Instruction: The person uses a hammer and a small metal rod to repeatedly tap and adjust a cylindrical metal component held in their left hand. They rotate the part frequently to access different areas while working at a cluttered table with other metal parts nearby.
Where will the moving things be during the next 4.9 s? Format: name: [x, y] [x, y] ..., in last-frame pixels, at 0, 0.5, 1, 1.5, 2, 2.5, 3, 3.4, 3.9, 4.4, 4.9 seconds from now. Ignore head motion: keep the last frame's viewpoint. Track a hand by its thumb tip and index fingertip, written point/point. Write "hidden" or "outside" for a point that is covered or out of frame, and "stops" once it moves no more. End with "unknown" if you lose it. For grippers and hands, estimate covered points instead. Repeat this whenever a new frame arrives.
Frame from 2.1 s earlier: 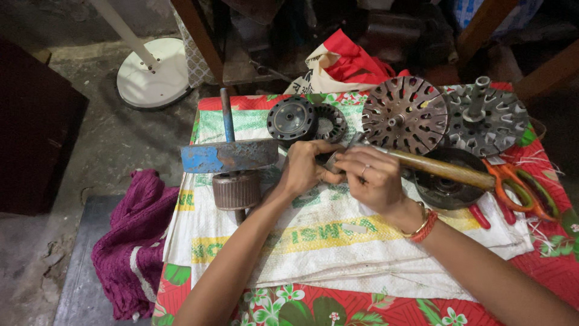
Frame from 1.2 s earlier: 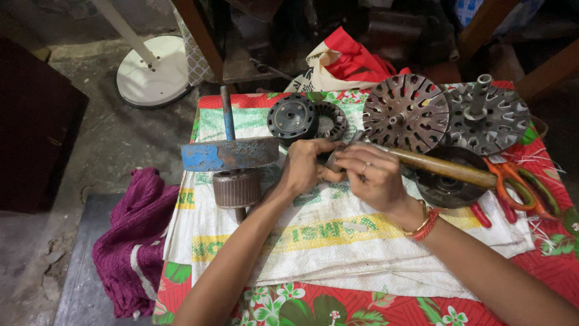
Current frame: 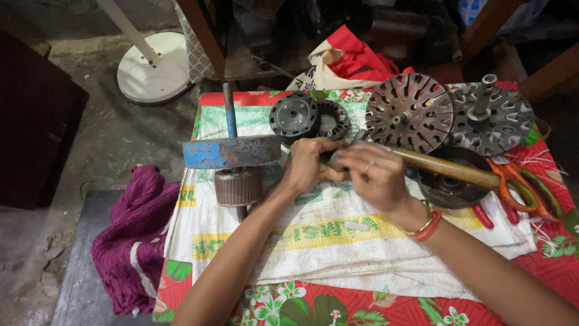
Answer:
folded strip of dark sandpaper: hidden [356, 153] [356, 150] [362, 142] [370, 134] [377, 125] [358, 135] [349, 152] [345, 160] [350, 159] [355, 146]
left hand: [340, 176]/[342, 143] [345, 178]/[340, 144] [348, 186]/[346, 136] [346, 180]/[340, 147] [350, 181]/[341, 145] [351, 168]/[333, 143] [347, 181]/[339, 146] [343, 173]/[334, 143] [348, 180]/[337, 141] [345, 179]/[341, 144] [354, 180]/[345, 136]
right hand: [353, 159]/[342, 158] [360, 153]/[349, 147] [363, 149]/[353, 145] [358, 155]/[346, 152] [359, 151]/[347, 149] [387, 136]/[379, 114] [370, 158]/[360, 122] [354, 159]/[347, 139] [347, 165]/[348, 155] [351, 162]/[363, 134] [355, 153]/[357, 142]

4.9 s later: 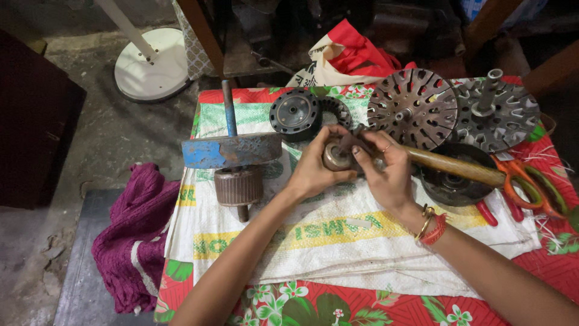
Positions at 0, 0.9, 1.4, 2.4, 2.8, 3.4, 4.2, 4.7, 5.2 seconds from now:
folded strip of dark sandpaper: [356, 144] [361, 147] [363, 148] [361, 157] [370, 147] [357, 161] [364, 145] [366, 146] [358, 152]
left hand: [356, 178]/[347, 134] [347, 180]/[351, 151] [346, 180]/[350, 149] [348, 179]/[353, 154] [347, 181]/[351, 152] [350, 180]/[354, 152] [345, 180]/[351, 154] [348, 178]/[349, 151] [345, 174]/[348, 160]
right hand: [356, 150]/[359, 139] [361, 149]/[364, 142] [361, 148]/[362, 143] [351, 157]/[349, 154] [362, 146]/[363, 139] [348, 160]/[348, 153] [358, 148]/[357, 144] [357, 149]/[352, 145] [357, 157]/[355, 150]

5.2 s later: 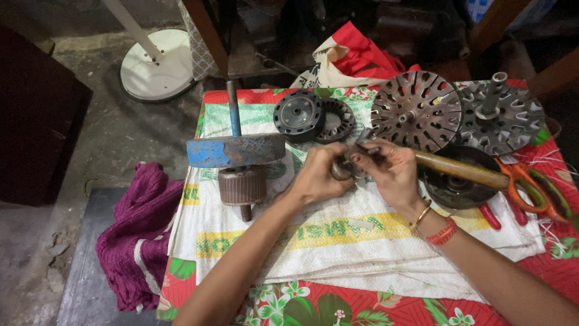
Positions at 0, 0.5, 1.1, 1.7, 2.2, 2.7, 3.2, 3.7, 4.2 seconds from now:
small cylindrical metal rotor with shaft: [342, 168] [340, 166] [340, 166] [341, 166] [341, 166] [340, 165] [337, 158] [333, 154] [331, 157]
folded strip of dark sandpaper: [361, 153] [362, 153] [361, 152] [361, 153] [363, 154] [363, 152] [367, 143] [356, 150] [351, 159]
left hand: [348, 175]/[351, 161] [347, 175]/[348, 158] [352, 174]/[347, 162] [352, 175]/[349, 159] [347, 174]/[348, 159] [350, 173]/[349, 156] [349, 175]/[349, 134] [349, 169]/[349, 139] [353, 175]/[349, 152]
right hand: [360, 158]/[359, 151] [357, 156]/[355, 152] [359, 157]/[352, 150] [356, 156]/[353, 156] [353, 158]/[354, 151] [356, 155]/[356, 156] [383, 145]/[377, 133] [362, 159]/[361, 141] [347, 166]/[347, 149]

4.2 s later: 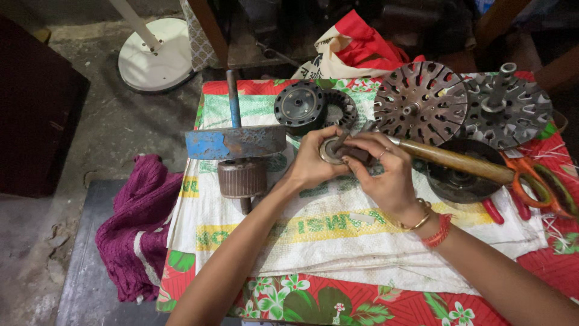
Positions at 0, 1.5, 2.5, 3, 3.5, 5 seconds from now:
folded strip of dark sandpaper: [354, 153] [362, 151] [360, 168] [358, 171] [357, 171] [363, 162]
right hand: [349, 160]/[349, 143] [358, 156]/[357, 143] [351, 167]/[348, 158] [352, 167]/[350, 158] [350, 167]/[347, 158] [355, 163]/[349, 153]

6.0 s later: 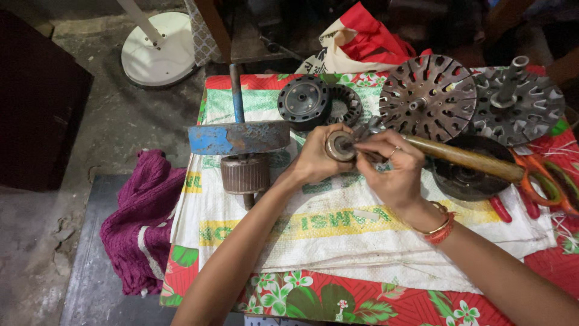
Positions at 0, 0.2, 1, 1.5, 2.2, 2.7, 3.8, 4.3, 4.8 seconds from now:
folded strip of dark sandpaper: [369, 154] [363, 165] [362, 165] [359, 171] [372, 154] [369, 157] [364, 163] [359, 171] [357, 170]
right hand: [359, 155]/[357, 145] [354, 162]/[351, 153] [355, 162]/[351, 153] [351, 168]/[349, 159] [362, 156]/[359, 145] [360, 156]/[356, 148] [355, 162]/[352, 151] [352, 167]/[349, 158] [350, 165]/[347, 157]

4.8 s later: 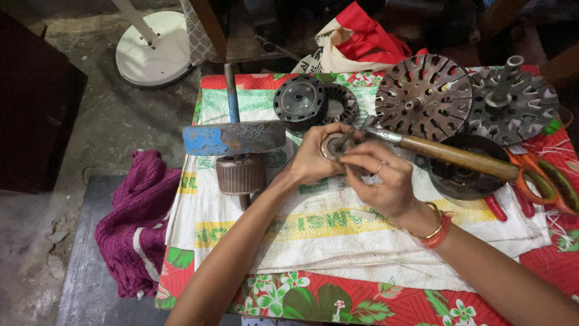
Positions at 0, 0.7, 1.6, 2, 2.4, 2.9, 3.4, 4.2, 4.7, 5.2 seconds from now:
folded strip of dark sandpaper: [356, 169] [367, 153] [361, 170] [367, 159] [361, 167] [371, 155] [367, 159] [361, 163] [360, 169] [370, 164]
left hand: [354, 168]/[359, 137] [355, 167]/[361, 137] [353, 166]/[360, 134] [350, 166]/[359, 135] [350, 169]/[358, 134] [357, 159]/[345, 118] [356, 166]/[349, 131] [356, 170]/[354, 144] stops
right hand: [349, 165]/[347, 157] [360, 154]/[356, 143] [354, 165]/[351, 158] [358, 160]/[357, 151] [354, 165]/[351, 156] [363, 155]/[360, 144] [359, 155]/[355, 147] [355, 162]/[351, 153] [355, 164]/[352, 155] [362, 160]/[358, 150]

